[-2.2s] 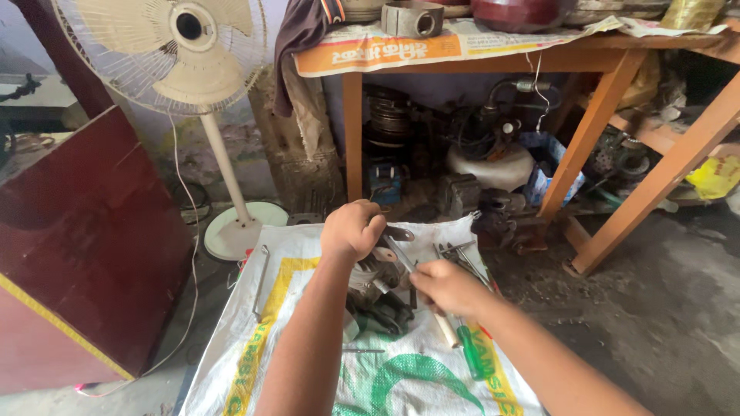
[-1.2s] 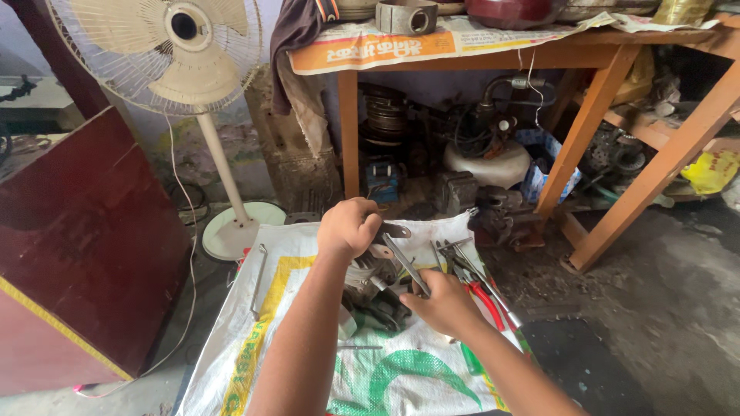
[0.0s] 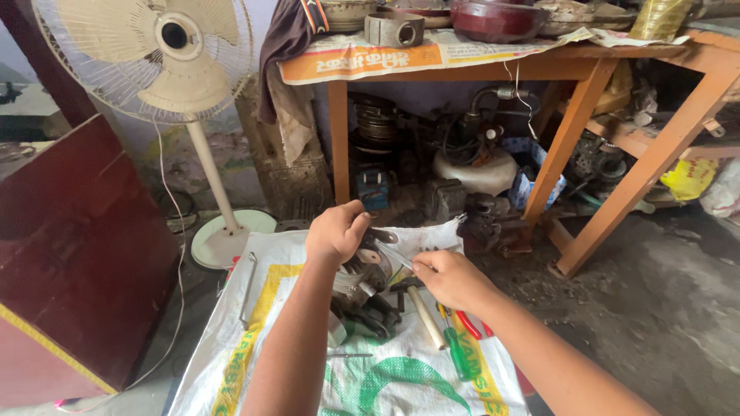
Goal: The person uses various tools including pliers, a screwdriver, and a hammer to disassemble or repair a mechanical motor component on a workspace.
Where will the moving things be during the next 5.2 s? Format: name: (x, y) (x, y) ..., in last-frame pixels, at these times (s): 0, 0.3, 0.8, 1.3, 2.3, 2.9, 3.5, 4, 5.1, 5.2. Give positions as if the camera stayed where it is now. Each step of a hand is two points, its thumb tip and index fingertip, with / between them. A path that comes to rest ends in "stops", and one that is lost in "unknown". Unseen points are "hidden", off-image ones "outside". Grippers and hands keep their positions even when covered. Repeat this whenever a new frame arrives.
silver combination wrench: (414, 267) (413, 262) (415, 269) (392, 283) (391, 279) (407, 266) (403, 274) (378, 282) (395, 271) (400, 267)
right hand: (416, 266)/(414, 268) (411, 260)/(410, 264) (410, 259)/(412, 277) (387, 279)/(382, 297) (386, 269)/(378, 277) (403, 256)/(402, 273) (398, 261)/(399, 280) (369, 273)/(359, 292) (393, 263)/(389, 282) (396, 253)/(393, 273)

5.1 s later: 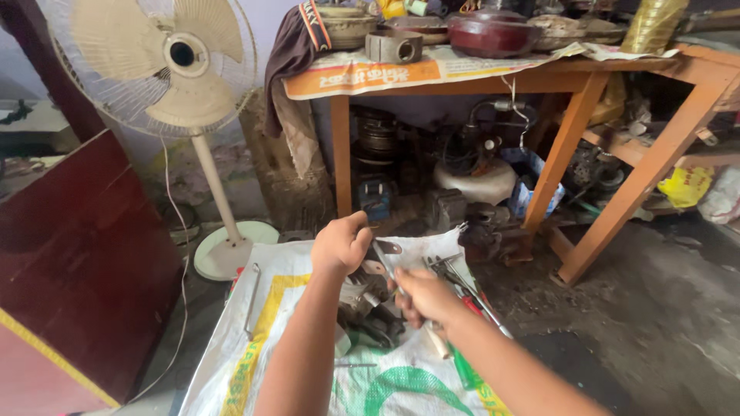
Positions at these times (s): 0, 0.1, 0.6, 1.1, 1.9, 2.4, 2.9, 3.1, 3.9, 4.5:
silver combination wrench: (399, 281) (404, 277) (422, 274) (395, 289) (405, 294) (453, 319) (462, 321) stops
left hand: (367, 231)/(361, 233) (367, 229)/(364, 232) (369, 227)/(364, 232) (370, 227)/(364, 231) (369, 227)/(362, 230) (369, 236)/(365, 231) (355, 223)/(353, 224) (354, 225)/(352, 227) (353, 228)/(351, 234) (345, 235)/(349, 237)
right hand: (398, 273)/(393, 291) (400, 263)/(397, 283) (406, 261)/(411, 281) (387, 278)/(382, 297) (401, 282)/(397, 302) (449, 321)/(447, 314) (460, 321)/(460, 318) stops

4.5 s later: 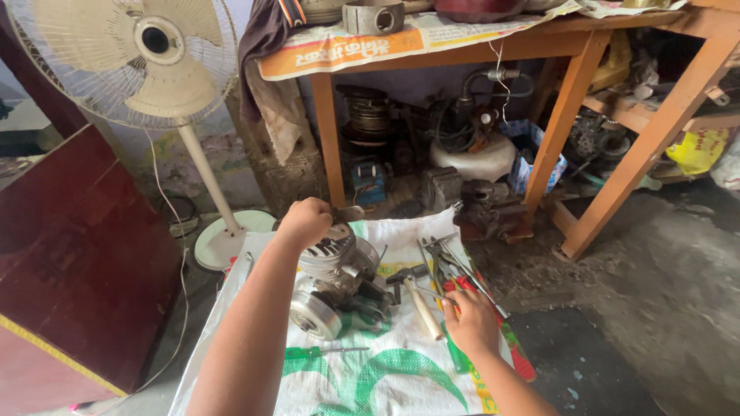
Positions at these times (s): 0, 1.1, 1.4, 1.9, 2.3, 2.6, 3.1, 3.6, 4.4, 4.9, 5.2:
silver combination wrench: (453, 302) (454, 301) (451, 301) (453, 301) (454, 300) (452, 300) (450, 302) (451, 301) (386, 245) (378, 236) (382, 235)
left hand: (325, 218)/(330, 220) (350, 219)/(332, 212) (352, 208)/(338, 211) (357, 213)/(338, 218) (323, 206)/(311, 214) (322, 207)/(315, 212) (341, 210)/(334, 216) (316, 205)/(308, 222) stops
right hand: (445, 302)/(450, 298) (446, 300)/(450, 298) (445, 300)/(448, 298) (444, 300)/(448, 298) (447, 301)/(450, 298) (446, 302)/(449, 299) (444, 301)/(449, 297) (445, 299)/(448, 297) (379, 245)/(394, 259) (354, 234)/(377, 244) (354, 238)/(379, 250)

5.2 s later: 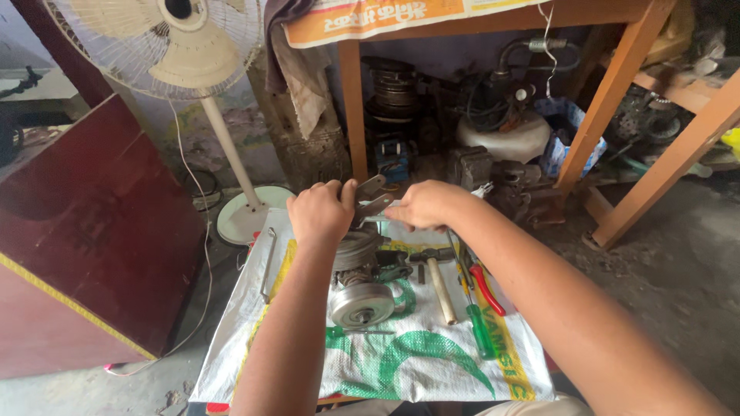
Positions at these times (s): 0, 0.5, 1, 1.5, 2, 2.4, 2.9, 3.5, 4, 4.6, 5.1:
silver combination wrench: (414, 213) (420, 223) (428, 226) (430, 234) (429, 245) (428, 251) (420, 260) (421, 257) (423, 252) (499, 286) (502, 294)
left hand: (351, 182)/(339, 200) (388, 210)/(350, 200) (401, 209)/(359, 193) (406, 209)/(362, 191) (413, 215)/(381, 189) (416, 212)/(377, 195) (415, 214)/(378, 191) (412, 214)/(380, 195) (391, 193)/(385, 193) (402, 201)/(374, 197) (417, 201)/(390, 194)
right hand: (385, 214)/(410, 227) (393, 215)/(410, 230) (401, 217)/(420, 231) (399, 226)/(420, 239) (399, 231)/(419, 246) (401, 231)/(422, 245) (394, 236)/(414, 256) (396, 239)/(412, 256) (400, 232)/(410, 255) (475, 284)/(488, 277) (479, 292)/(490, 283)

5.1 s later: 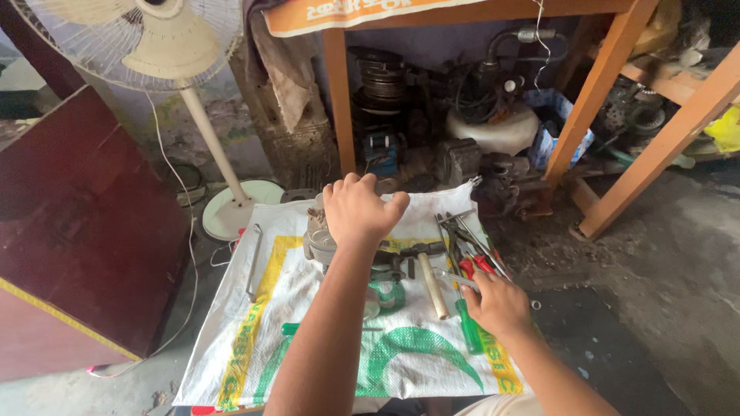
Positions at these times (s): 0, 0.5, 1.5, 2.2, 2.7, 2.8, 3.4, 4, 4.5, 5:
left hand: (401, 197)/(374, 190) (391, 208)/(384, 198) (396, 186)/(393, 193) (392, 183)/(385, 186) (405, 196)/(390, 203) (402, 208)/(387, 209) (399, 198)/(382, 206) (402, 197)/(391, 199) (413, 200)/(389, 202) (412, 194)/(391, 204)

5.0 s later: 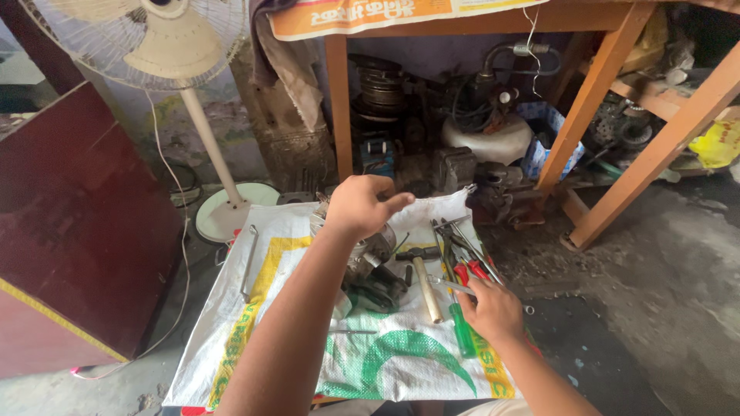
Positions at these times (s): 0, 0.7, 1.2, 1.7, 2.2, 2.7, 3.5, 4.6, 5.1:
silver combination wrench: (482, 295) (482, 295) (480, 296) (482, 296) (482, 296) (483, 297) (481, 298) (423, 229) (412, 224)
left hand: (412, 198)/(391, 208) (421, 215)/(396, 207) (422, 196)/(396, 208) (420, 192)/(398, 207) (421, 190)/(395, 210) (396, 179)/(394, 187) (389, 181)/(367, 202) (368, 193)/(365, 198) (365, 192)/(364, 196)
right hand: (460, 293)/(470, 284) (460, 292)/(471, 285) (460, 293)/(470, 285) (460, 293)/(470, 285) (461, 294)/(470, 286) (461, 294)/(471, 285) (460, 296)/(469, 287) (421, 233)/(421, 237) (393, 217)/(400, 226)

